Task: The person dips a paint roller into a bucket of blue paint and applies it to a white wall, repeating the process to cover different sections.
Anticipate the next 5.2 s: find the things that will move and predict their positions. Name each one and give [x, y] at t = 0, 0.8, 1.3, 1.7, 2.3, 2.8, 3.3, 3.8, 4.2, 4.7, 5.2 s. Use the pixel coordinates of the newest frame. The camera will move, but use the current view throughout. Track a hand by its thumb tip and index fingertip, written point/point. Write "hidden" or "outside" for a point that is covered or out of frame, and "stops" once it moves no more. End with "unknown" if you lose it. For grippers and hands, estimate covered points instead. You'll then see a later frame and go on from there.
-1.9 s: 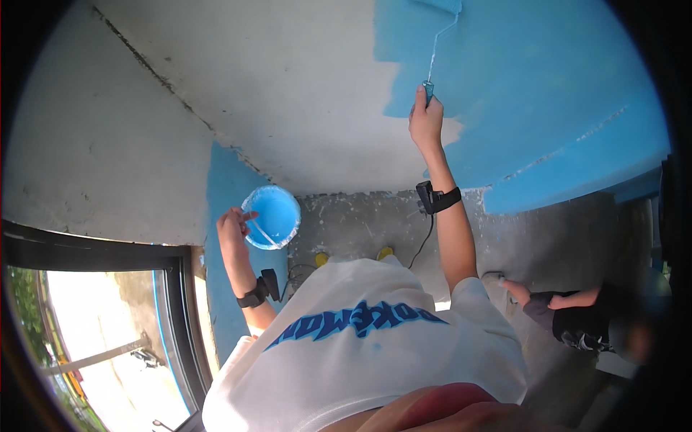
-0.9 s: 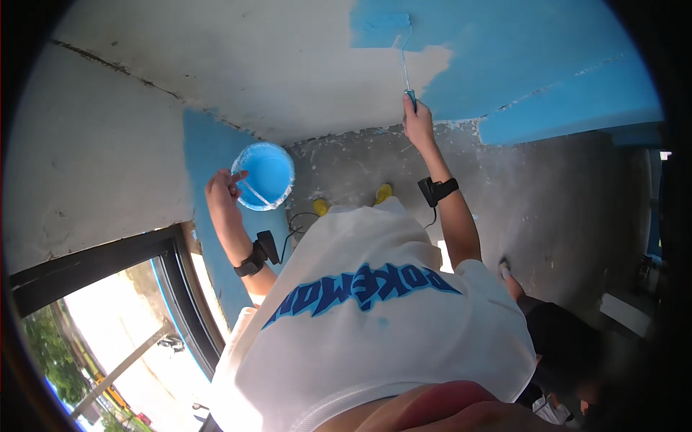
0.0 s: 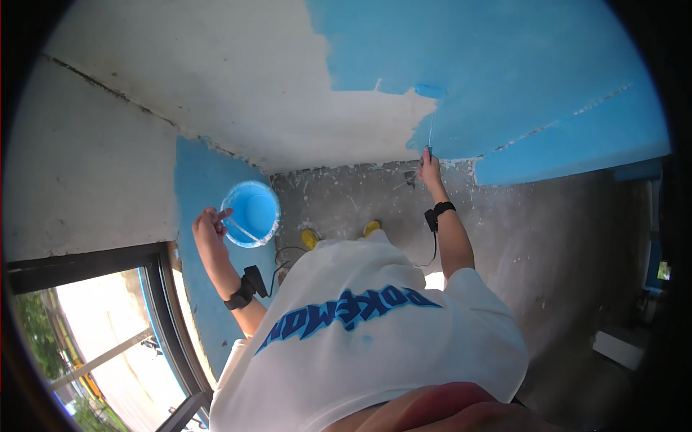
blue-handled paint roller: [431, 124] [480, 98] [428, 127] [416, 139] [505, 108] [443, 135] [436, 148] [509, 99] [441, 134] [446, 145] [537, 106]
right hand: [428, 147]/[427, 161] [469, 141]/[462, 159] [422, 155]/[419, 168] [415, 164]/[414, 179] [493, 144]/[484, 158] [437, 160]/[434, 175] [438, 174]/[435, 188] [496, 137]/[486, 153] [437, 161]/[436, 177] [446, 171]/[445, 187] [526, 143]/[512, 157]

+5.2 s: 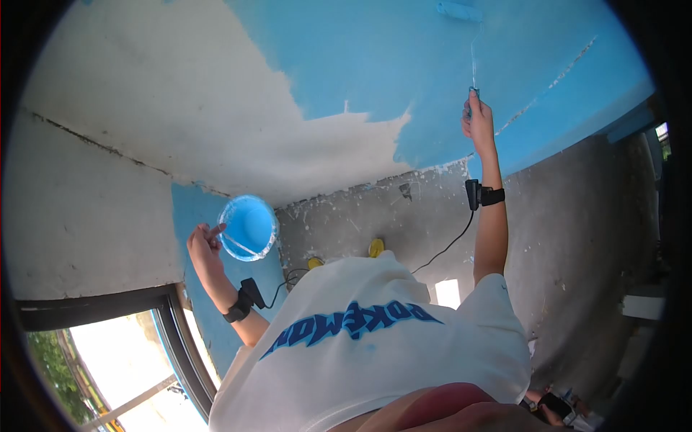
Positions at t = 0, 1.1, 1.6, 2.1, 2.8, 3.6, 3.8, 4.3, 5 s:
small blue paint bucket: [248, 228] [245, 227] [248, 226] [240, 229] [233, 230] [230, 234] stops
blue-handled paint roller: [472, 56] [413, 134] [384, 92] [359, 57] [360, 110] [353, 19] outside [319, 36] [382, 53]
left hand: [201, 226]/[210, 229] [200, 227]/[209, 229] [201, 226]/[208, 228] [196, 230]/[203, 232] [195, 233]/[199, 234] [194, 236]/[200, 236] [195, 235]/[200, 235] [195, 239]/[200, 238] [192, 240]/[200, 238]
right hand: [476, 92]/[470, 111] [421, 155]/[428, 170] [405, 125]/[421, 131] [374, 85]/[390, 99] [366, 135]/[370, 150] [376, 61]/[383, 84] outside/[355, 23] [325, 78]/[328, 97] [399, 87]/[396, 108]

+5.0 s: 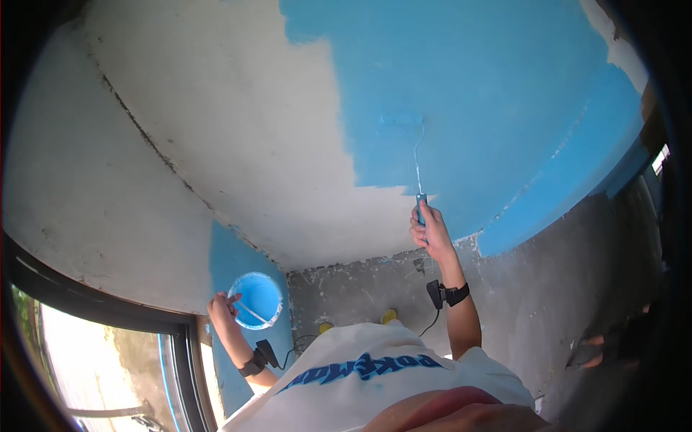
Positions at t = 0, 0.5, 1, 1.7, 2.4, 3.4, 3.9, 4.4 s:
small blue paint bucket: [255, 300] [261, 296] [257, 299] [261, 293] [248, 299] [250, 284] [256, 283] [285, 269]
blue-handled paint roller: [416, 165] [438, 81] [394, 194] [402, 196] [356, 216] [392, 193] [391, 220] [424, 194]
left hand: [220, 295]/[227, 295] [222, 290]/[230, 293] [220, 293]/[228, 296] [222, 291]/[229, 293] [222, 297]/[226, 296] [227, 282]/[234, 284] [221, 281]/[228, 282] [239, 264]/[246, 267]
right hand: [426, 201]/[421, 218] [440, 119]/[433, 139] [395, 221]/[396, 235] [416, 214]/[416, 228] [366, 218]/[368, 225] [403, 206]/[407, 221] [399, 223]/[400, 231] [438, 205]/[437, 217]

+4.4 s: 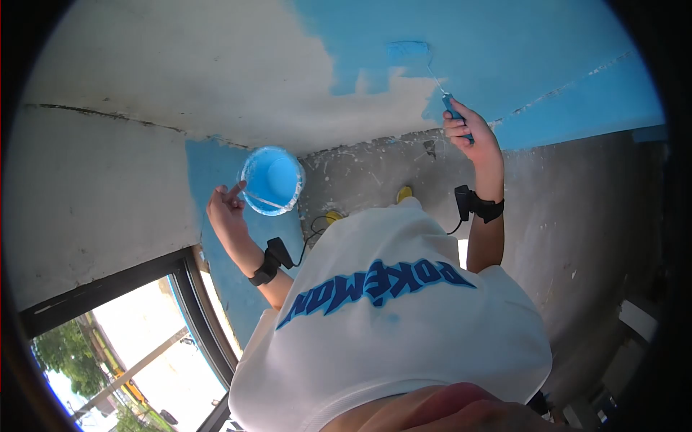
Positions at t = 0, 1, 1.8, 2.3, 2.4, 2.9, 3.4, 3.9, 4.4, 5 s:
small blue paint bucket: [271, 180] [253, 201] [252, 200] [252, 200] [254, 198] [261, 194] [257, 191] [264, 191] [265, 185] [268, 187]
blue-handled paint roller: [438, 84] [413, 102] [402, 95] [380, 113] [384, 110] [412, 88] [403, 106] [440, 83] [423, 110] [429, 95]
left hand: [220, 188]/[228, 189] [210, 207]/[218, 209] [205, 203]/[214, 204] [209, 203]/[216, 206] [209, 202]/[216, 205] [218, 192]/[226, 193] [217, 191]/[226, 194] [223, 189]/[230, 192] [216, 197]/[224, 198] [220, 195]/[226, 197]
right hand: [455, 101]/[453, 115] [436, 124]/[435, 139] [413, 117]/[414, 132] [386, 118]/[386, 128] [392, 115]/[392, 126] [431, 106]/[427, 118] [413, 112]/[414, 119] [463, 104]/[459, 115] [432, 115]/[432, 120] [445, 105]/[442, 114]

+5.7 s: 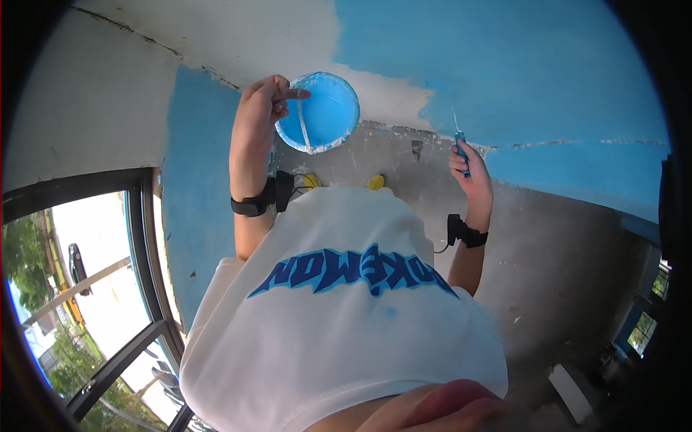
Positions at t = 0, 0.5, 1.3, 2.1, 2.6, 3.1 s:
small blue paint bucket: [318, 112] [310, 119] [310, 107] [317, 101] [312, 106] [303, 112]
blue-handled paint roller: [454, 119] [392, 136] [358, 128] [346, 125] [355, 131] [357, 136]
right hand: [463, 142]/[461, 152] [419, 199]/[419, 211] [384, 152]/[389, 166] [360, 151]/[372, 157] [388, 184]/[395, 188] [379, 185]/[386, 182]

